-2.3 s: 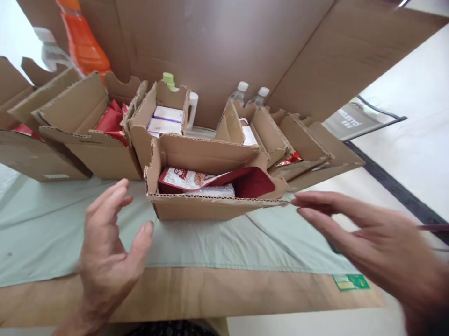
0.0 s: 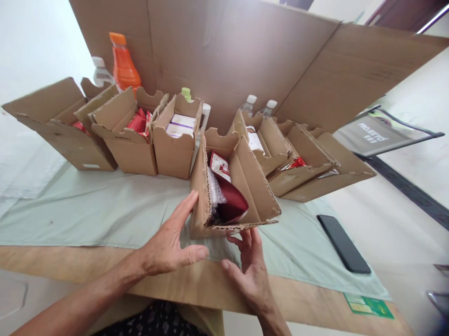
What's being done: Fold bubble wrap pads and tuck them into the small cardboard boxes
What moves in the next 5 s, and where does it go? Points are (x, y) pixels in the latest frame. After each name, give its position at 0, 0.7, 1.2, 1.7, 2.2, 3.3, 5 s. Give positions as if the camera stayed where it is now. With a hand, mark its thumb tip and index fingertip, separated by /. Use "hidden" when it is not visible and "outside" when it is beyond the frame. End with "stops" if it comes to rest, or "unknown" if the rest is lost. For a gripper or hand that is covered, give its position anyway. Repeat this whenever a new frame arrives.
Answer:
cardboard box with red-and-white pouch: (228, 187) (218, 159) (221, 121) stops
small folded bubble wrap pad: (214, 189) (203, 153) (208, 136) stops
cardboard box with white-and-purple packs: (177, 136) (177, 136) (177, 136) (177, 136) (176, 149) (206, 214) (210, 173)
long bubble wrap sheet: (28, 177) (28, 177) (28, 177) (28, 177) (28, 177) (28, 177) (4, 164)
left hand: (207, 244)/(199, 195) (197, 215)/(203, 199) (196, 219)/(203, 197) (179, 191)/(186, 188) (136, 183)/(141, 178) (162, 233)/(153, 206) outside
right hand: (225, 257)/(248, 223) (212, 217)/(212, 195) (208, 198)/(210, 177) (184, 147)/(176, 130) (193, 170)/(183, 175) (232, 258)/(236, 236) unknown

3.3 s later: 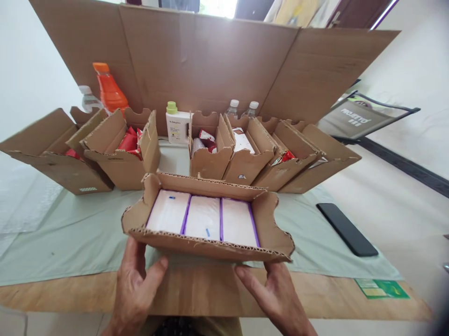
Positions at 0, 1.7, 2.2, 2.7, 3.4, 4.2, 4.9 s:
cardboard box with white-and-purple packs: (205, 220) (205, 179) stops
long bubble wrap sheet: (28, 203) (7, 200) outside (153, 281) (194, 248) (192, 258) (190, 263)
left hand: (163, 246)/(152, 220) outside outside/(11, 254) outside (174, 270)/(183, 248) (168, 280)/(175, 254) (169, 305)/(178, 271)

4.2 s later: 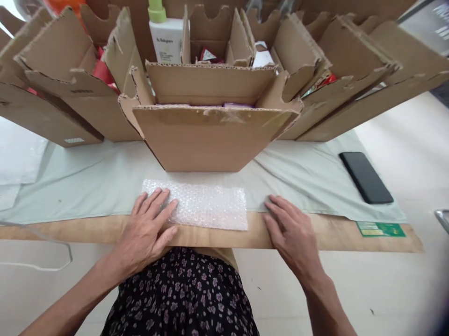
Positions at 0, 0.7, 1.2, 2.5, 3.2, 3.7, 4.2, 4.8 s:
cardboard box with white-and-purple packs: (207, 119) (207, 119) (207, 119) (207, 119) (207, 119) (207, 119) (211, 125) (151, 147)
long bubble wrap sheet: (196, 205) (190, 211) (199, 213) (297, 53) (214, 107) (218, 114) (212, 108) (151, 143)
left hand: (173, 222)/(179, 202) (176, 240)/(183, 215) (157, 207)/(156, 204) unknown
right hand: (266, 212)/(262, 200) (244, 236)/(239, 216) (240, 206)/(240, 203) unknown

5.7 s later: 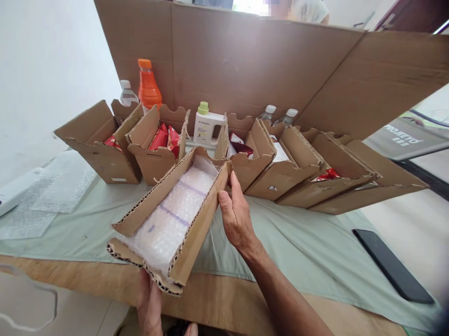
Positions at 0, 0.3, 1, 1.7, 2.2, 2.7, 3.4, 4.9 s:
cardboard box with white-and-purple packs: (175, 217) (185, 203) (207, 150) (210, 137) stops
long bubble wrap sheet: (175, 211) (182, 203) (206, 141) (208, 132) stops
cardboard box with red snack bags: (159, 140) (159, 140) (159, 140) (159, 140) (145, 169) (223, 242) (238, 190) (238, 193)
folded bubble wrap pad: (65, 185) (65, 185) (65, 185) (65, 185) (65, 185) (65, 185) (65, 185) (50, 202)
right hand: (220, 190)/(228, 167) (221, 184)/(220, 162) (226, 189)/(217, 192) (199, 182)/(196, 167) (178, 193)/(169, 196) (302, 275)/(284, 235) (252, 232)/(251, 224) (270, 239)/(269, 227)

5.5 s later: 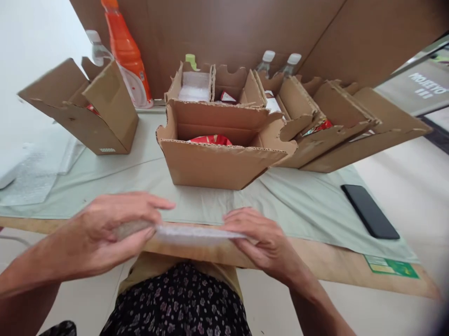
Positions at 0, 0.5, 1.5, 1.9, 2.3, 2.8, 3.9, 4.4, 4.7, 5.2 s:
folded bubble wrap pad: (189, 231) (218, 209) (216, 210) (216, 212) (239, 247) (301, 250) (267, 218) (267, 222) (262, 217) (261, 232)
left hand: (150, 221)/(164, 226) (183, 222)/(194, 211) (191, 234)/(199, 223) (194, 236)/(202, 220) (196, 231)/(214, 230) (261, 214)/(277, 212) (250, 234)/(259, 221) (250, 231)/(257, 224) (247, 222)/(249, 215) (264, 245)/(258, 228)
right hand: (230, 229)/(219, 233) (250, 227)/(244, 212) (256, 237)/(246, 228) (257, 232)/(246, 231) (262, 266)/(256, 249) (331, 284)/(319, 273) (277, 252)/(271, 243) (290, 242)/(288, 229) (272, 243)/(269, 233) (276, 244)/(266, 236)

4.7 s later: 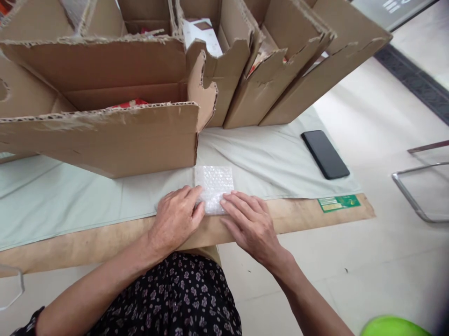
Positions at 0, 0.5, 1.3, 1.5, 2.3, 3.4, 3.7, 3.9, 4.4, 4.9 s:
cardboard box with red snack bags: (112, 110) (112, 110) (112, 110) (112, 110) (112, 110) (190, 178) (60, 164) (103, 166) (68, 146) (23, 128)
folded bubble wrap pad: (214, 189) (207, 209) (183, 84) (176, 50) hidden (222, 148) (139, 146) (158, 155) (107, 168) (72, 151)
left hand: (200, 199)/(203, 190) (206, 224)/(207, 204) (152, 204)/(159, 195) (157, 206)/(165, 195) (157, 208)/(166, 201) (137, 229)/(139, 223) (68, 228)/(53, 207) (75, 216)/(63, 194) (5, 172)/outside (56, 187)/(52, 172)

